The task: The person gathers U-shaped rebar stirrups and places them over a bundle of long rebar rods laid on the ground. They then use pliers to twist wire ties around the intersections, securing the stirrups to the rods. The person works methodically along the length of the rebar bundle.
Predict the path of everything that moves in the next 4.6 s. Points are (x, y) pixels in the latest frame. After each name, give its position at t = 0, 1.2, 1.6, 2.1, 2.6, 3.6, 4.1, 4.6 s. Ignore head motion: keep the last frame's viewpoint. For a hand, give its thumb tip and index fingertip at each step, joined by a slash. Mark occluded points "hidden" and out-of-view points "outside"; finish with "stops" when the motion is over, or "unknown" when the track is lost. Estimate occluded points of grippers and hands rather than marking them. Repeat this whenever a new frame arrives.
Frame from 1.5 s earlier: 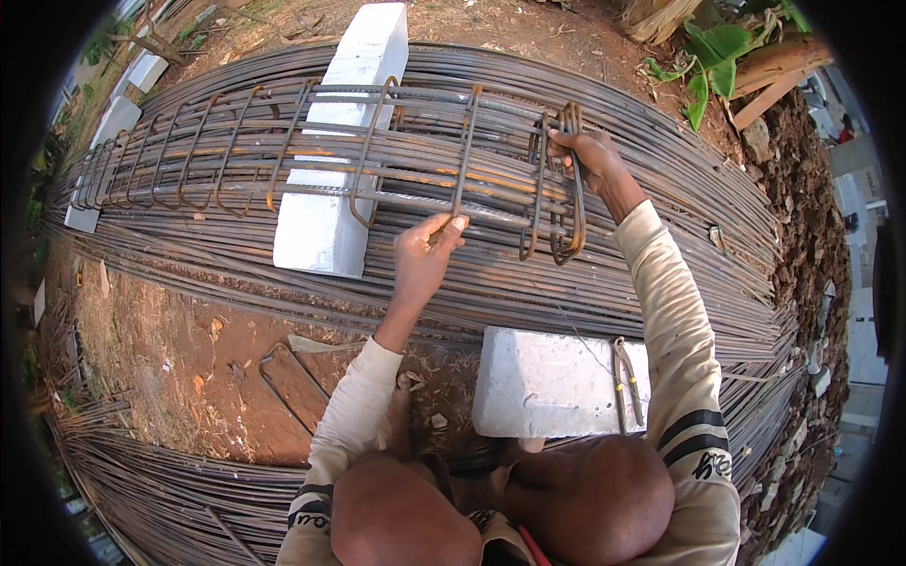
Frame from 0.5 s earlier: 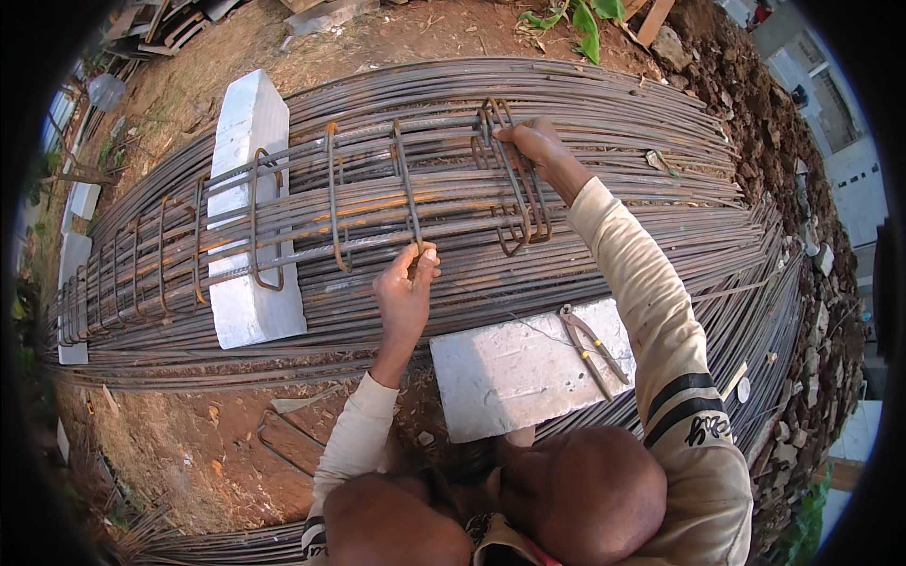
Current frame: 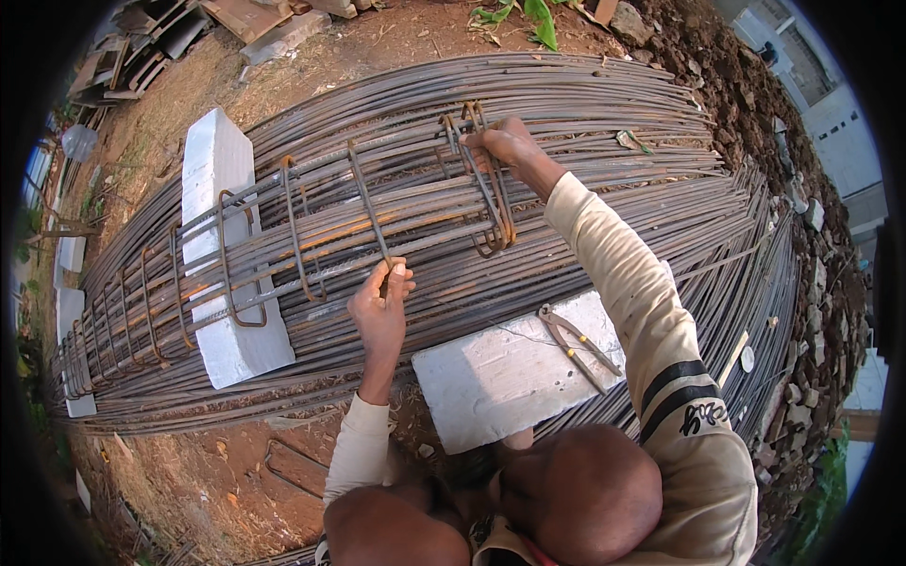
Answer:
rectangular rebar stirrup: (493, 177) (585, 168) (637, 144) (696, 175) (691, 226) (634, 235) (647, 250) (631, 237)
rectangular rebar stirrup: (486, 177) (553, 171) stops
left hand: (399, 264)/(399, 256) (391, 277)/(390, 271) (383, 281)/(378, 272) (387, 284)/(367, 275) (463, 315)/(453, 300) (307, 467)/(307, 470) (312, 465)/(311, 467) (387, 318)/(337, 268)
right hand: (462, 138)/(471, 144) (566, 119)/(564, 131) (638, 132)/(639, 136) (701, 142)/(698, 151) (719, 241)/(705, 235) (670, 215)/(648, 212) (688, 207)/(674, 209) (660, 202)/(644, 208)

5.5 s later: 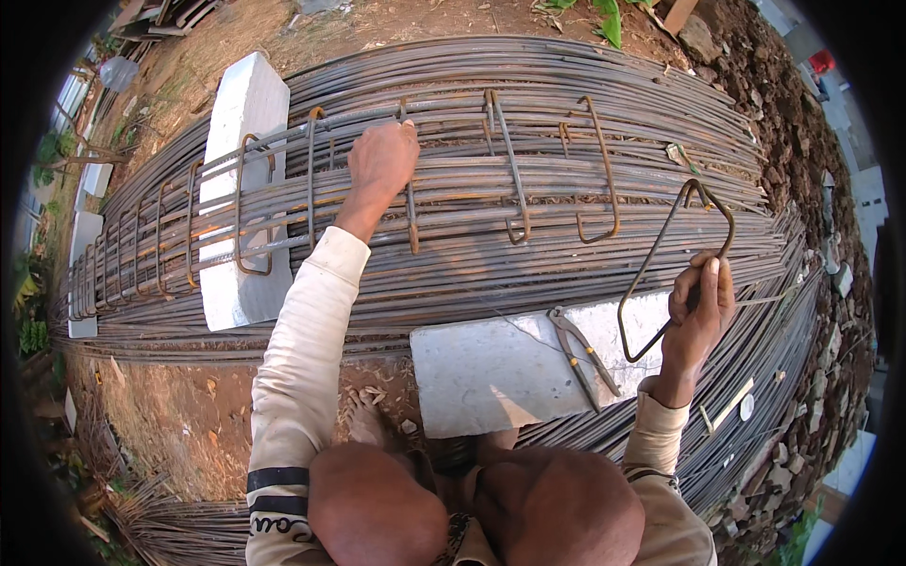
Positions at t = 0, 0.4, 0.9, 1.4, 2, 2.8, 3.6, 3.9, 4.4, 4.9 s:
rectangular rebar stirrup: (675, 266) (687, 274) (689, 281) (701, 288) (698, 296) (681, 305) (504, 359) (370, 373) (239, 407) (296, 450)
rectangular rebar stirrup: (278, 419) (278, 419) (278, 419) (278, 419) (278, 419) (278, 419) (294, 409) (283, 431) (290, 443) (297, 455)
left hand: (412, 125)/(397, 143) (521, 133)/(492, 153) (517, 133)/(501, 154) (541, 126)/(511, 114) (609, 148)/(593, 155) (414, 329)/(417, 327) (320, 413)/(316, 421) (279, 431)/(290, 433) (266, 425)/(283, 418) (245, 424)/(260, 421)
right hand: (716, 260)/(696, 258) (724, 271)/(705, 269) (725, 277)/(707, 273) (736, 285)/(717, 281) (735, 297)/(717, 293) (744, 273)/(725, 266) (516, 324)/(509, 340) (362, 373)/(374, 385) (258, 420)/(258, 399) (571, 368)/(593, 326)

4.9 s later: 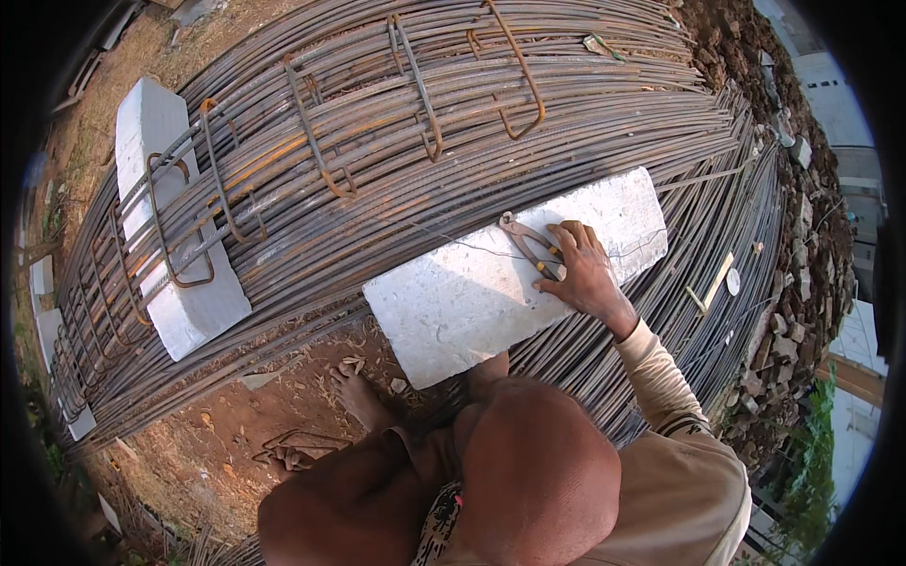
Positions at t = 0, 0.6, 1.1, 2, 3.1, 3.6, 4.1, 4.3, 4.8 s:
rectangular rebar stirrup: (300, 449) (251, 564) outside hidden (122, 546) (114, 514) (57, 420) (57, 413) (59, 409)
rectangular rebar stirrup: (304, 453) (265, 557) outside hidden (126, 546) (122, 518) hidden hidden hidden
pliers with yellow-marked handles: (537, 246) (568, 285) (774, 376) hidden (94, 471) (139, 446) (131, 428) (141, 432) (128, 443)
left hand: (243, 441)/(256, 432) (239, 404)/(252, 399) unknown
right hand: (543, 274)/(552, 224) (586, 313)/(578, 283) (771, 405)/(778, 403) unknown

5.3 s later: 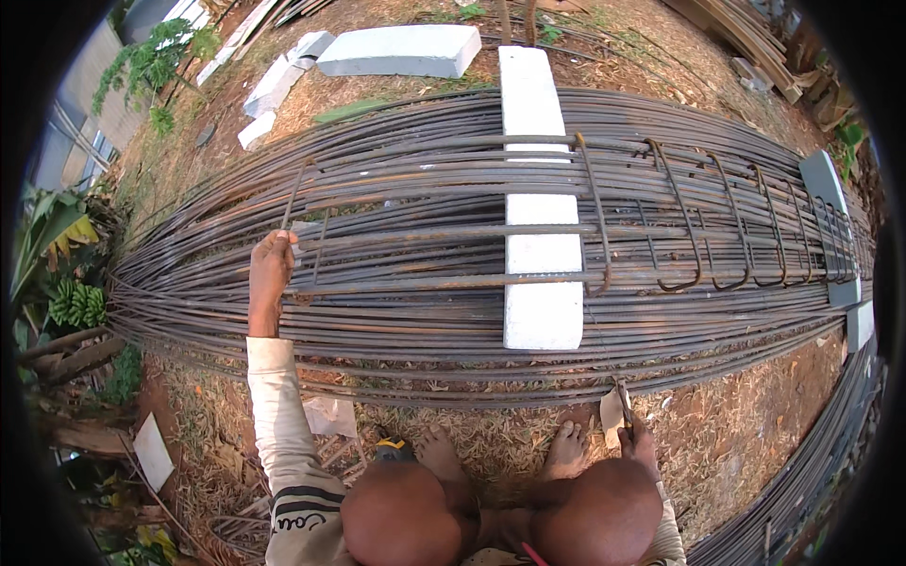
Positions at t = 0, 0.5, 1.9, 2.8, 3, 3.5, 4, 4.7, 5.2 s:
rectangular rebar stirrup: (302, 231) (238, 223) (321, 227) (417, 220) (416, 220) (420, 217) (486, 217) (504, 214) (488, 221)
left hand: (283, 230)/(294, 241) (211, 259)/(223, 250) (326, 254)/(349, 255) (412, 246)/(438, 245) (409, 247)/(431, 245) (424, 248)/(447, 245) (477, 248)/(493, 251) (511, 303)/(514, 277) (414, 380)/(414, 376)
right hand: (621, 432)/(629, 412) (627, 428)/(632, 409) (629, 426)/(633, 410) (627, 426)/(632, 409) (624, 426)/(634, 408) (614, 427)/(631, 401) (610, 427)/(628, 403) (613, 414)/(632, 390) (620, 403)/(637, 375)

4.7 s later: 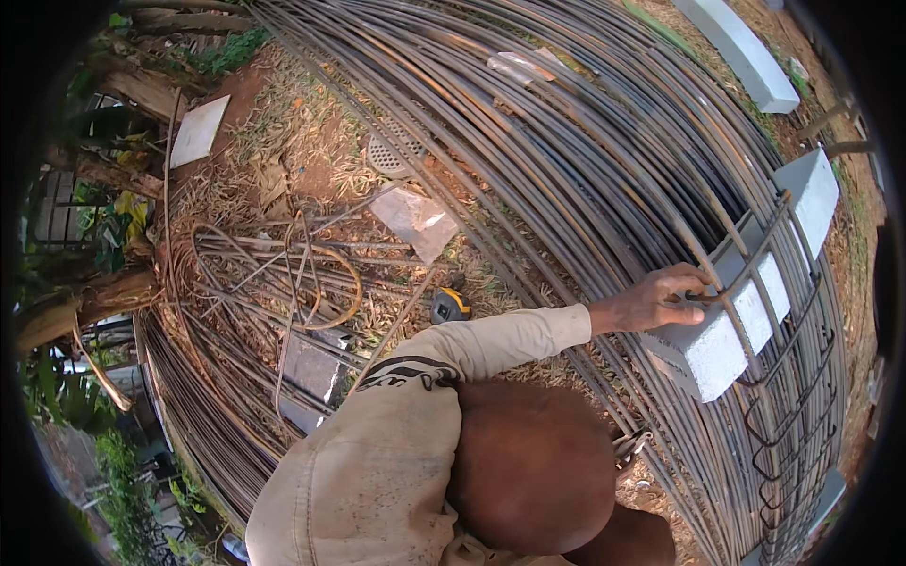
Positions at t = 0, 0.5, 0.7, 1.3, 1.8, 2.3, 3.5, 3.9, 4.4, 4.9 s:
rectangular rebar stirrup: (750, 255) (736, 242) stops
rectangular rebar stirrup: (302, 269) (302, 269) (302, 269) (287, 158) (596, 63) (606, 81) (610, 76) (608, 82) (600, 82) (606, 97)
left hand: (700, 318)/(706, 298) (567, 287)/(565, 282) (357, 276)/(342, 266) (255, 193)/(279, 197) (558, 63)/(562, 86) (571, 73)/(578, 91) (567, 77)/(571, 97) (573, 80)/(581, 97) (554, 120)/(554, 95) (572, 148)/(569, 96)

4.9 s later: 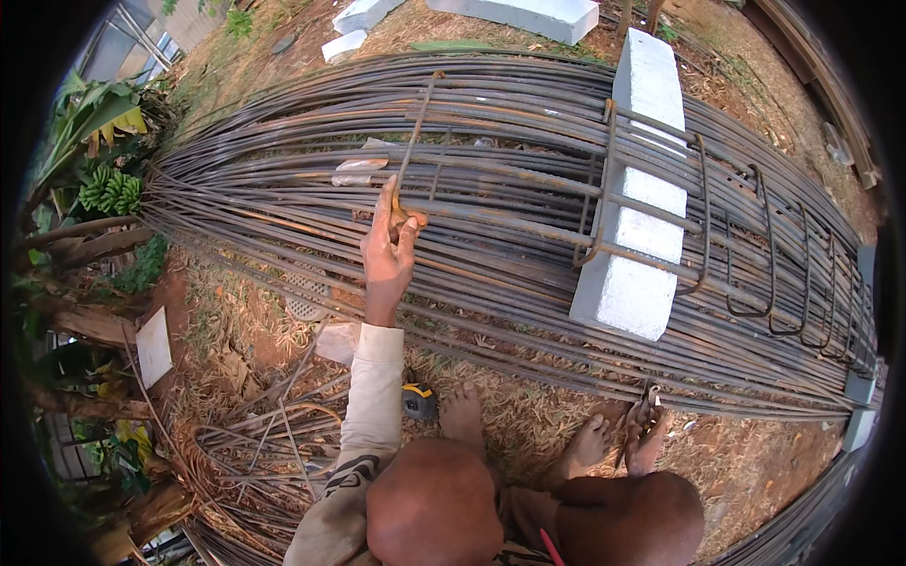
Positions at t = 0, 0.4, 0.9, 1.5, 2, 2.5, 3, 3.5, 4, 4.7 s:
rectangular rebar stirrup: (420, 153) (431, 153) (429, 154) (436, 149) (445, 151) (487, 165) stops
left hand: (413, 217)/(386, 178) (429, 218)/(403, 177) (328, 175)/(352, 165) (419, 113)/(461, 137) (403, 115)/(487, 133) (489, 122)/(507, 142) (493, 121)/(499, 141) (490, 122)/(510, 132) (506, 123)/(515, 135) (473, 125)/(490, 128)
right hand: (637, 424)/(655, 405) (637, 424)/(656, 404) (636, 427)/(656, 407) (637, 426)/(658, 406) (636, 425)/(659, 407) (633, 427)/(656, 408) (634, 422)/(657, 408) (704, 330)/(704, 329) (599, 182)/(615, 184) (635, 197)/(651, 197)

